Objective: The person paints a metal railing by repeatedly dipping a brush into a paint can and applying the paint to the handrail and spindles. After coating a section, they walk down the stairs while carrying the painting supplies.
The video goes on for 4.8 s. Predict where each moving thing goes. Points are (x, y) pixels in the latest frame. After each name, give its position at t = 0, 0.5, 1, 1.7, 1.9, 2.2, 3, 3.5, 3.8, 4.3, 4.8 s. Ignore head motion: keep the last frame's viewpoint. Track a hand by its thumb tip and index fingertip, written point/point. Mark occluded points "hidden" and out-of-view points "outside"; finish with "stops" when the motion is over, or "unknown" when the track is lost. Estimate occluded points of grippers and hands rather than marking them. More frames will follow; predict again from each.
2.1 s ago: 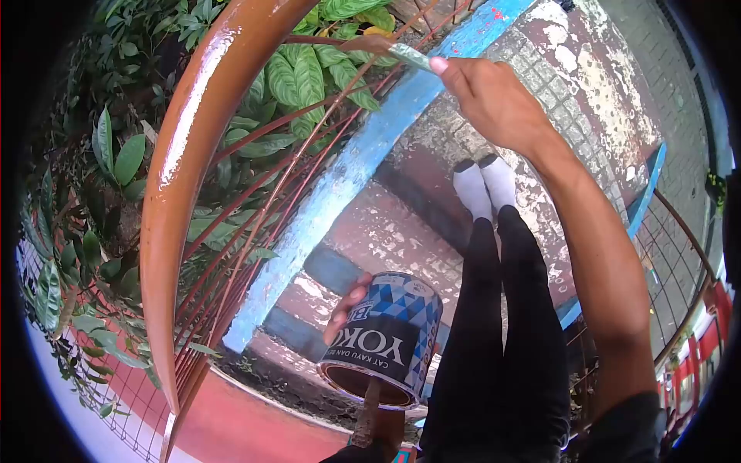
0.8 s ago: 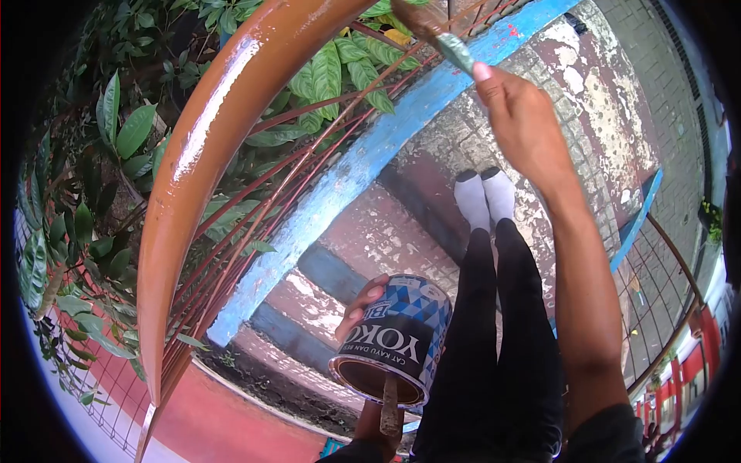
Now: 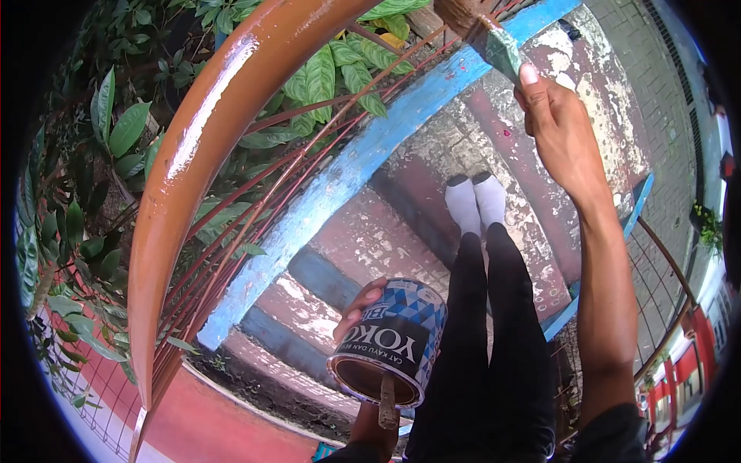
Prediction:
paintbrush: (493, 44) (379, 136) (464, 54) (369, 116) (431, 49) (433, 47) (466, 62) (398, 157) (518, 260) outside outside
blue paint can with stirring stick: (389, 341) (405, 341) (401, 344) (408, 339) (406, 341) (401, 340) (399, 340) (400, 359) (395, 449) outside outside
left hand: (404, 345)/(360, 312) (462, 351)/(369, 313) (437, 349)/(368, 315) (448, 338)/(372, 312) (453, 340)/(371, 310) (434, 342)/(368, 314) (425, 338)/(364, 315) (451, 369)/(362, 326) (463, 446)/(353, 426) unknown
right hand: (516, 66)/(523, 112) (411, 150)/(429, 167) (496, 78)/(508, 124) (416, 139)/(440, 160) (487, 79)/(507, 123) (467, 82)/(484, 129) (493, 92)/(500, 145) (438, 187)/(454, 197) (546, 297)/(547, 293) outside outside

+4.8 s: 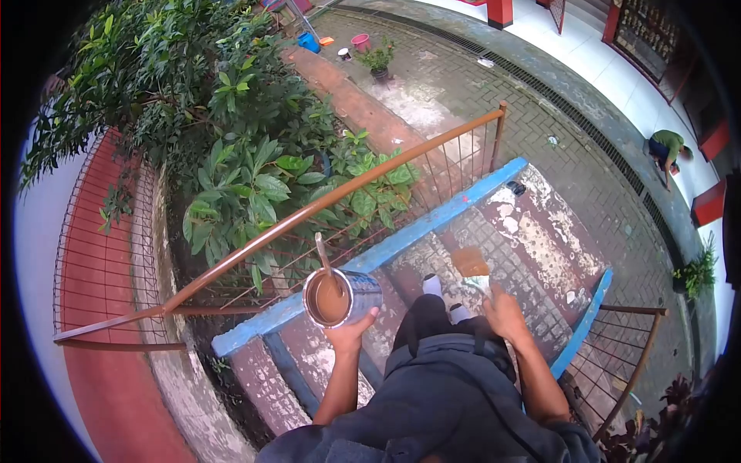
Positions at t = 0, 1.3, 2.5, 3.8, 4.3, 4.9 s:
paintbrush: (476, 277) (517, 307) (433, 263) (375, 219) (387, 207) (378, 212)
blue paint can with stirring stick: (342, 297) (363, 360) (373, 340) (366, 282) (375, 292) (376, 290)
left hand: (375, 308)/(338, 289) (396, 371)/(354, 350) (397, 352)/(360, 323) (367, 280)/(357, 272) (369, 283)/(366, 279) (372, 281)/(368, 277)
right hand: (484, 299)/(492, 289) (529, 299)/(532, 291) (458, 262)/(462, 257) (383, 225)/(382, 220) (393, 215)/(393, 211) (386, 218)/(385, 213)

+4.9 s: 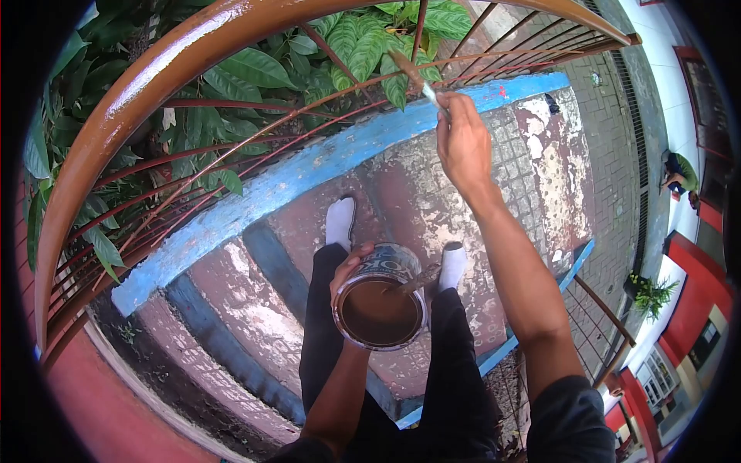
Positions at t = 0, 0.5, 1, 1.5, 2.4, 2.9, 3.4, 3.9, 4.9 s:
paintbrush: (425, 89) (453, 86) (439, 95) (404, 103) (416, 95) (448, 76) (461, 77) (440, 86) (444, 89)
left hand: (369, 273)/(358, 252) (369, 277)/(359, 253) (372, 274)/(359, 251) (368, 276)/(359, 251) (362, 267)/(358, 248) (360, 268)/(356, 249) (357, 265)/(355, 248) (368, 273)/(356, 248) (357, 265)/(356, 247)
right hand: (445, 115)/(443, 101) (459, 113)/(461, 107) (446, 118)/(448, 112) (424, 130)/(425, 116) (438, 128)/(438, 112) (466, 112)/(468, 101) (482, 111)/(483, 97) (458, 122)/(460, 106) (464, 125)/(467, 106)

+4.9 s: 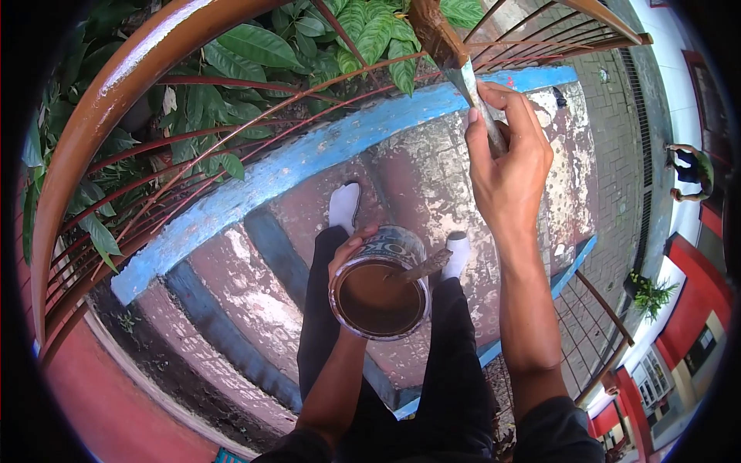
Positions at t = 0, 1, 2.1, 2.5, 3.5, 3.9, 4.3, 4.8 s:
paintbrush: (461, 72) (442, 89) (358, 91) (343, 95) (382, 82) (405, 72) (322, 133) (449, 78)
blue paint can with stirring stick: (380, 286) (375, 288) (324, 297) (325, 295) (325, 292) (329, 293) stops
left hand: (363, 253)/(362, 234) (363, 263)/(357, 243) (363, 301)/(295, 261) (361, 299)/(290, 262) (363, 297)/(295, 255) (366, 294)/(299, 258) stops
right hand: (481, 110)/(485, 90) (467, 128)/(469, 107) (381, 143)/(379, 113) (375, 147)/(372, 119) (396, 137)/(401, 111) (421, 121)/(424, 106) (358, 165)/(355, 139) (457, 111)/(462, 99)

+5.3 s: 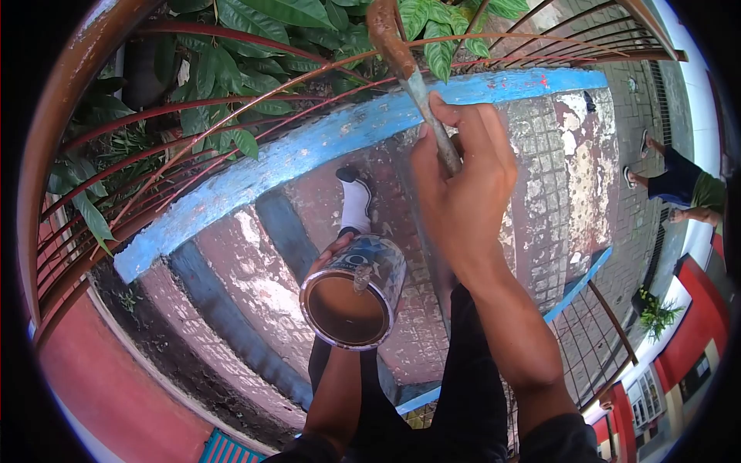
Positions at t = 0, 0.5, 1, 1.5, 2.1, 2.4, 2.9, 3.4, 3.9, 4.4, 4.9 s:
paintbrush: (411, 79) (486, 61) (394, 101) (487, 57) (411, 84) (458, 69) (411, 93) (457, 71) (434, 75) (470, 67) (435, 77)
right hand: (429, 129)/(435, 102) (497, 101)/(502, 83) (425, 140)/(428, 113) (498, 91)/(503, 76) (434, 119)/(438, 98) (473, 97)/(477, 81) (429, 128)/(432, 111) (476, 100)/(478, 83) (449, 112)/(447, 93) (483, 100)/(481, 82) (456, 116)/(452, 95)

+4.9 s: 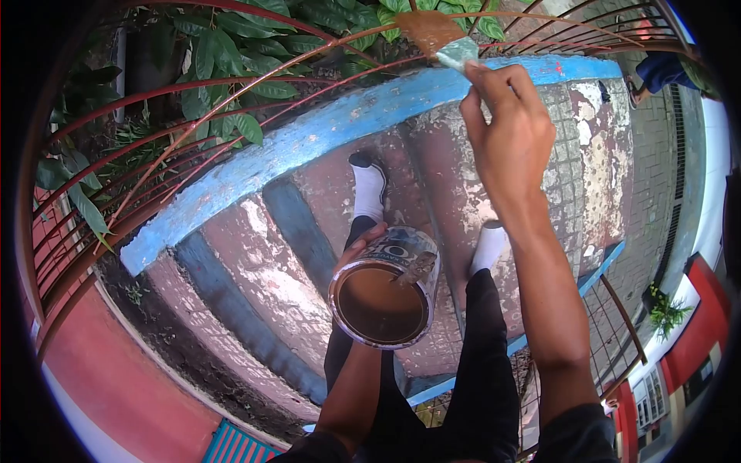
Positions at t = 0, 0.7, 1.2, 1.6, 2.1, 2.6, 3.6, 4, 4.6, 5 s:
paintbrush: (454, 50) (561, 408) hidden hidden outside (257, 344) (206, 91) (250, 77) (230, 211) (287, 79)
blue paint can with stirring stick: hidden outside hidden hidden outside outside outside outside outside (279, 431)
right hand: (478, 93)/(473, 69) (568, 423)/(581, 409) unknown

